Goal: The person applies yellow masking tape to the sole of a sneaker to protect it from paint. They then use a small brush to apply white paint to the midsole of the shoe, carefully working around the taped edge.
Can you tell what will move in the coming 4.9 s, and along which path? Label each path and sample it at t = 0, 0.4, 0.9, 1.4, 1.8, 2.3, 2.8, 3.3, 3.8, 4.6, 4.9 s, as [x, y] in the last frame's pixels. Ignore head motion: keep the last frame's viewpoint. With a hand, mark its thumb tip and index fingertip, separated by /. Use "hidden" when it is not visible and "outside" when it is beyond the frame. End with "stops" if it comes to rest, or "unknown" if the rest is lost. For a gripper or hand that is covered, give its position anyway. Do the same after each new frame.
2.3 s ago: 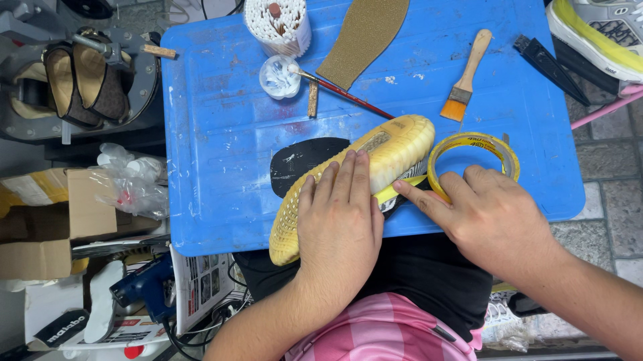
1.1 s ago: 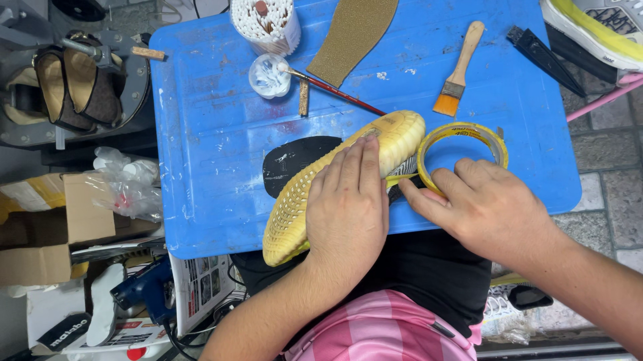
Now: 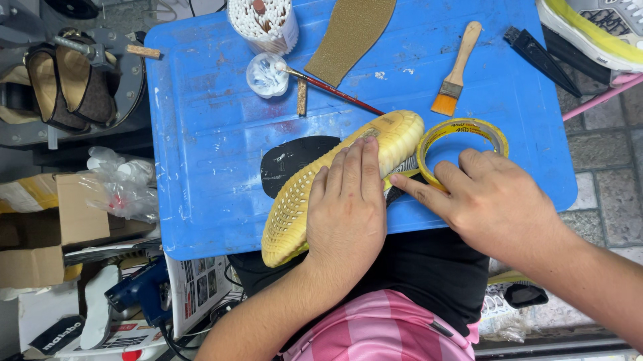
knit sneaker with yellowed ribbed sole: [343, 180] [342, 181] [342, 180] [343, 180] [342, 182] [343, 182] [342, 182] [343, 183] [342, 183] [334, 189] [298, 194]
yellow masking tape roll: [462, 156] [464, 157] [468, 158] [466, 154] [464, 156] [462, 158] [462, 158] [465, 156] [464, 159] [453, 169] [412, 200]
left hand: [378, 185]/[366, 139] [378, 184]/[366, 137] [376, 186]/[366, 137] [376, 186]/[366, 136] [385, 185]/[368, 138] [386, 181]/[371, 139] [383, 180]/[369, 141] [384, 181]/[370, 140] [385, 181]/[370, 140] [384, 180]/[370, 139] [348, 197]/[345, 154]
right hand: [446, 201]/[394, 175] [440, 201]/[400, 174] [443, 202]/[400, 176] [438, 199]/[397, 171] [433, 202]/[396, 173] [438, 200]/[399, 176] [447, 199]/[404, 177] [450, 198]/[404, 174] [444, 196]/[399, 174] [415, 211]/[426, 188] [394, 248]/[386, 222]

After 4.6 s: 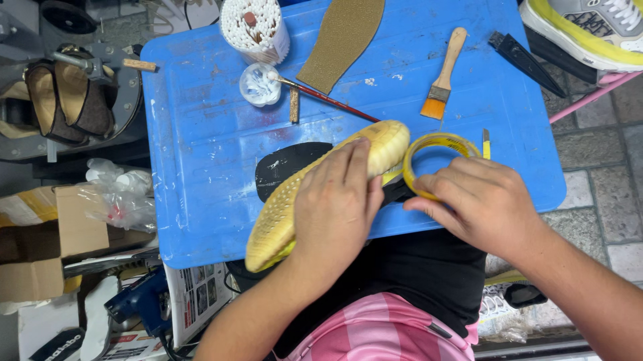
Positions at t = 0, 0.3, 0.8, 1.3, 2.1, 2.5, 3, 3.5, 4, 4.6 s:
knit sneaker with yellowed ribbed sole: [328, 191] [293, 196] stops
yellow masking tape roll: [442, 167] [404, 199] [410, 196] [405, 199] [402, 201] stops
left hand: [376, 181]/[361, 141] [341, 198]/[337, 156] [340, 198]/[336, 154] [338, 199]/[334, 153] [329, 210]/[326, 158] [326, 208]/[328, 158] [341, 207]/[339, 155] [351, 196]/[357, 150] stops
right hand: [408, 209]/[417, 187] [388, 246]/[379, 221] [385, 236]/[359, 201] [374, 231]/[352, 198] [366, 231]/[348, 201] [366, 233]/[346, 203] [363, 236]/[355, 199] [388, 236]/[394, 209] [383, 228]/[370, 205] [396, 212]/[402, 191]

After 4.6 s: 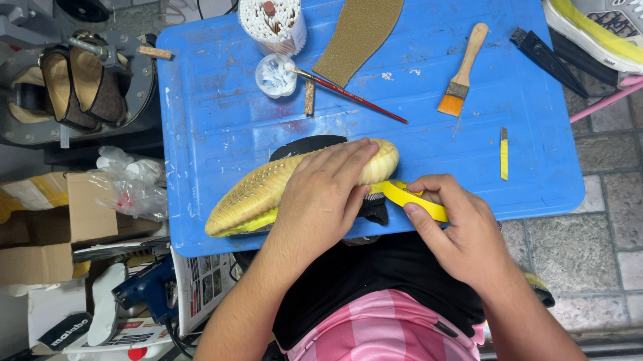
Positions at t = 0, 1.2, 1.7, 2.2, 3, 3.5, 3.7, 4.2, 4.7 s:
knit sneaker with yellowed ribbed sole: [302, 189] [318, 189] [348, 245] [345, 300] [344, 282] stops
yellow masking tape roll: [415, 202] [417, 194] [463, 245] [413, 294] [414, 249] [422, 248] [421, 245] [413, 246] [406, 246]
left hand: [365, 190]/[373, 143] [370, 197]/[365, 132] [384, 248]/[387, 158] [366, 309]/[345, 228] [364, 293]/[347, 228] [367, 295]/[350, 228] [368, 296]/[350, 229] [366, 292]/[346, 233] [358, 287]/[341, 236]
right hand: [410, 208]/[416, 187] [421, 214]/[433, 194] [474, 263]/[473, 226] [402, 255]/[393, 248] [406, 212]/[396, 217] [417, 212]/[405, 220] [414, 210]/[404, 218] [408, 209]/[397, 219] [404, 209]/[394, 220]

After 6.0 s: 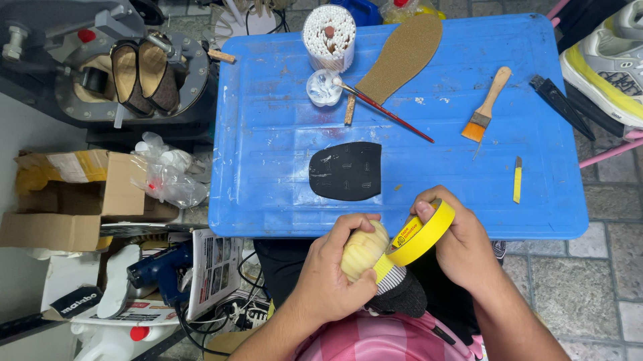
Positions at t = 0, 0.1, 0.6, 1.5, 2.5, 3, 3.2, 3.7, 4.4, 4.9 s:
knit sneaker with yellowed ribbed sole: [373, 267] [371, 269] [361, 275] [362, 278] [340, 265] [356, 266] [358, 268] [372, 283] stops
yellow masking tape roll: [420, 233] [418, 234] [415, 248] [431, 263] [399, 275] [391, 298] [393, 299] [418, 317] [426, 312] [426, 304]
left hand: [371, 272]/[367, 227] [373, 268]/[363, 228] [359, 275]/[357, 236] [373, 297]/[359, 244] [328, 253]/[339, 208] [331, 258]/[372, 232] [337, 262]/[375, 233] [355, 291]/[388, 258] [356, 290]/[381, 259] [355, 289]/[375, 260]
right hand: [423, 204]/[414, 216] [421, 205]/[412, 218] [419, 229]/[416, 219] [440, 232]/[448, 240] [393, 277]/[391, 260] [401, 311]/[397, 288] [414, 322]/[409, 298] [455, 348]/[435, 317] [459, 345]/[444, 317] [453, 341]/[453, 319]

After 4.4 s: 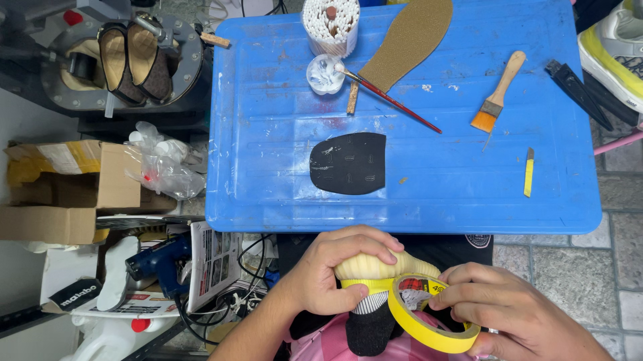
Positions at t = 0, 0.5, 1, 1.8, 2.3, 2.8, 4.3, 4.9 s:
yellow masking tape roll: [433, 313] [434, 305] [432, 304] [422, 298] [407, 312] [414, 312] [409, 293] [404, 288]
left hand: [361, 291]/[388, 259] [360, 290]/[382, 260] [357, 286]/[380, 260] [372, 274]/[385, 246] [364, 276]/[370, 249] [365, 274]/[373, 249] [357, 277]/[361, 252] [355, 276]/[361, 251]
right hand: [468, 349]/[451, 318] [461, 344]/[461, 320] [456, 343]/[451, 321] [446, 340]/[438, 309] [423, 360]/[420, 331] [421, 351]/[428, 325] [406, 306]/[388, 271] [404, 302]/[386, 269]

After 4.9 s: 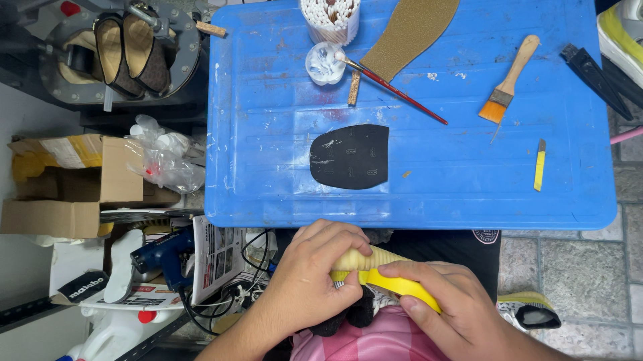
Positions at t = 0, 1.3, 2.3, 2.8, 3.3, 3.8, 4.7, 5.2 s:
knit sneaker with yellowed ribbed sole: [372, 276] [370, 273] [364, 277] [363, 274] [360, 273] [360, 273] [354, 274] [359, 275]
yellow masking tape roll: [406, 290] [414, 297] hidden hidden hidden hidden [395, 299] [393, 304]
left hand: [355, 278]/[361, 252] [355, 266]/[360, 245] [353, 271]/[357, 250] [353, 271]/[356, 248] [341, 271]/[358, 243] [349, 271]/[364, 241] [335, 267]/[348, 242] [337, 269]/[345, 246]
right hand: [405, 305]/[387, 270] [426, 322]/[408, 296] [398, 317]/[373, 277] [396, 309]/[372, 272] [393, 309]/[367, 269] [391, 310]/[360, 267] [396, 340]/[376, 295] [385, 329]/[368, 294]

